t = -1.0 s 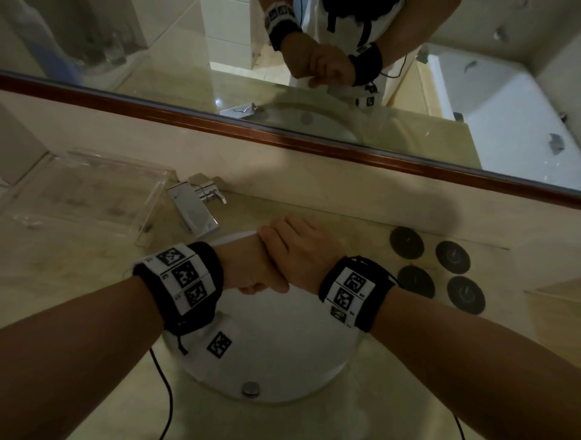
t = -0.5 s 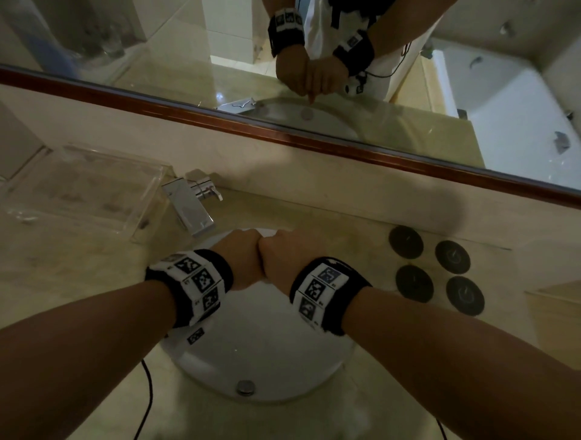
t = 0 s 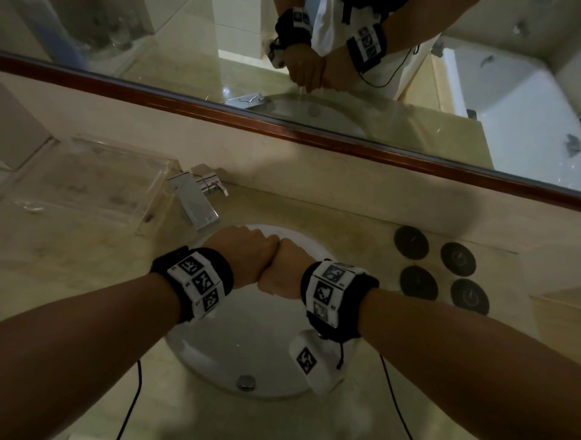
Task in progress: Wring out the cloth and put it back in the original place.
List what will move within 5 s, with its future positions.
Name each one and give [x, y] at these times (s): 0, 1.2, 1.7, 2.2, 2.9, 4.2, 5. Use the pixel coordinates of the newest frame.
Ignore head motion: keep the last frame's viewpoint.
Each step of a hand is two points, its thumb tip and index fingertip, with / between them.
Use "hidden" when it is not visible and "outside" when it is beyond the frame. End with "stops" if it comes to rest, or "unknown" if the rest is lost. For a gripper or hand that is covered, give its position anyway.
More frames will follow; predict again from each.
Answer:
small pink cloth: hidden [244, 233] [226, 247] [213, 270] [119, 214] [75, 137] [107, 184]
left hand: [270, 257]/[266, 247] [251, 260]/[248, 234] [216, 256]/[203, 255] [209, 263]/[200, 245] [68, 190]/[61, 194] [58, 135]/[58, 130] [93, 204]/[98, 200]
right hand: [269, 280]/[271, 276] [245, 232]/[242, 219] [219, 253]/[231, 217] [205, 268]/[212, 250] [146, 188]/[152, 174] [96, 135]/[92, 132] [114, 210]/[115, 213]

